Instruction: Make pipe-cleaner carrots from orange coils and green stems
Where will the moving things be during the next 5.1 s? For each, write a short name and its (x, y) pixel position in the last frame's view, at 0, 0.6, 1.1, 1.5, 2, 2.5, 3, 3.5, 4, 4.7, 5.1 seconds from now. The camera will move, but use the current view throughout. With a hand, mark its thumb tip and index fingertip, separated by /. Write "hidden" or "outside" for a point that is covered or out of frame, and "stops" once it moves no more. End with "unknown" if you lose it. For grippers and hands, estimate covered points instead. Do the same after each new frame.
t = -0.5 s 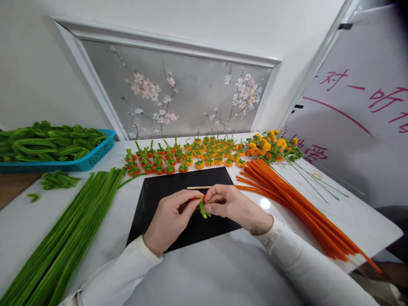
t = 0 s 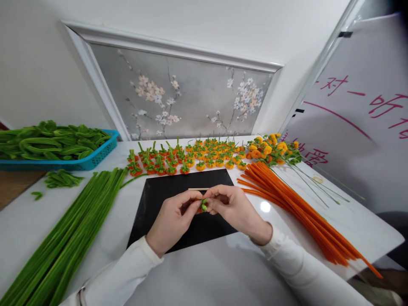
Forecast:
orange pipe-cleaner coil with green stem: (203, 207) (201, 205) (200, 209) (201, 210) (198, 214) (202, 204) (204, 203) (204, 197) (202, 197) (206, 207) (202, 199)
left hand: (201, 202)/(206, 200) (205, 200)/(204, 203) (206, 203)/(203, 208) (207, 203)/(205, 205) (204, 207)/(203, 209) (200, 201)/(203, 197) (202, 199)/(205, 196) (203, 201)/(205, 192) (199, 198)/(202, 190) (205, 211)/(210, 205) (206, 203)/(201, 188)
right hand: (207, 202)/(204, 200) (208, 201)/(200, 202) (205, 204)/(200, 207) (209, 207)/(203, 209) (209, 209)/(200, 216) (210, 202)/(206, 206) (209, 199)/(211, 201) (211, 198)/(210, 202) (214, 194)/(213, 199) (213, 203)/(210, 208) (208, 199)/(212, 202)

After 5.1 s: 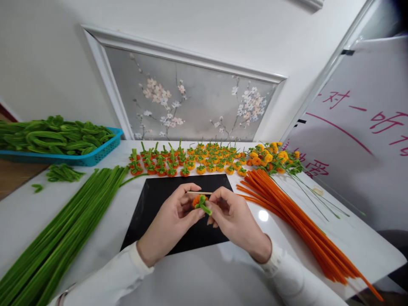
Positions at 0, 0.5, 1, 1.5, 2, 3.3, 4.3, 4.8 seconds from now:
orange pipe-cleaner coil with green stem: (201, 203) (204, 210) (205, 213) (203, 214) (204, 211) (202, 213) (196, 204) (200, 190)
left hand: (205, 208)/(201, 192) (204, 214)/(213, 204) (205, 217)/(208, 204) (203, 216)/(205, 212) (205, 214)/(205, 208) (209, 217)/(220, 204) (195, 206)/(202, 192) (198, 201)/(196, 175)
right hand: (207, 203)/(211, 207) (213, 206)/(208, 212) (215, 208)/(210, 214) (212, 207)/(205, 212) (213, 206)/(209, 211) (208, 207)/(209, 208) (204, 215)/(205, 205) (201, 203)/(200, 215)

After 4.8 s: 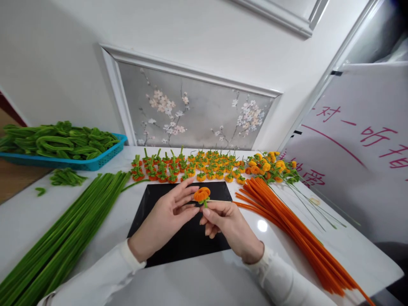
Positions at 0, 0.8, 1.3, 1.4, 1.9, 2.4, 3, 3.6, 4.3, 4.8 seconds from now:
orange pipe-cleaner coil with green stem: (202, 196) (199, 208) (200, 207) (202, 203) (198, 206) (199, 202) (199, 204) (202, 209) stops
left hand: (200, 206)/(198, 181) (201, 212)/(209, 209) (203, 212)/(211, 207) (205, 214)/(210, 203) (200, 212)/(203, 200) (200, 209)/(201, 196) (200, 211)/(203, 199) (203, 208)/(204, 198) (200, 211)/(209, 208) (203, 217)/(211, 205)
right hand: (202, 209)/(201, 221) (203, 222)/(209, 191) (206, 210)/(199, 203) (207, 206)/(202, 200) (205, 206)/(198, 202) (208, 205)/(204, 198) (211, 206)/(201, 202) (209, 209)/(204, 204) (209, 210)/(205, 211) (209, 208)/(209, 205)

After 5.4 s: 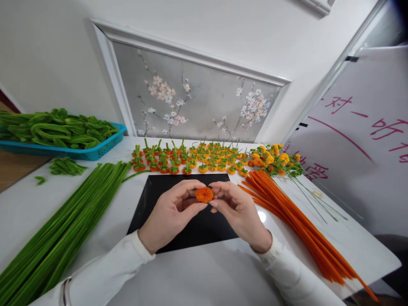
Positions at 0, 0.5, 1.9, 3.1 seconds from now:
orange pipe-cleaner coil with green stem: (204, 195) (207, 195) (204, 193) (150, 153)
left hand: (204, 203)/(207, 188) (203, 201)/(204, 191) (205, 202)/(207, 184) (150, 157)/(152, 150)
right hand: (213, 202)/(209, 188) (209, 204)/(208, 185) (214, 197)/(211, 189) (205, 207)/(200, 205)

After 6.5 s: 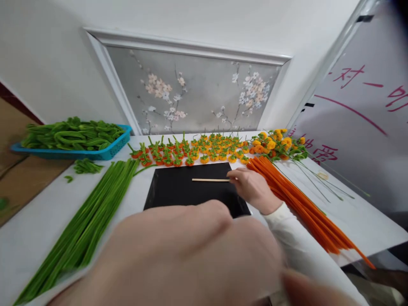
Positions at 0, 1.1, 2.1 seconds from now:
pair of long orange pipe cleaners: hidden (280, 179) (203, 234)
right hand: (231, 181)/(227, 180) (302, 136)/(297, 130) (181, 192)/(188, 190)

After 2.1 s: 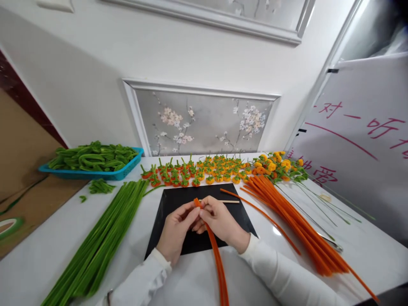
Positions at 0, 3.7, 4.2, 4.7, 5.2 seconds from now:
pair of long orange pipe cleaners: (217, 255) (203, 279) (207, 272) (206, 269) (202, 258)
left hand: (201, 209)/(203, 205) (203, 214)/(205, 223) (205, 209)/(206, 218) (203, 210)/(203, 212) (204, 213)/(204, 215)

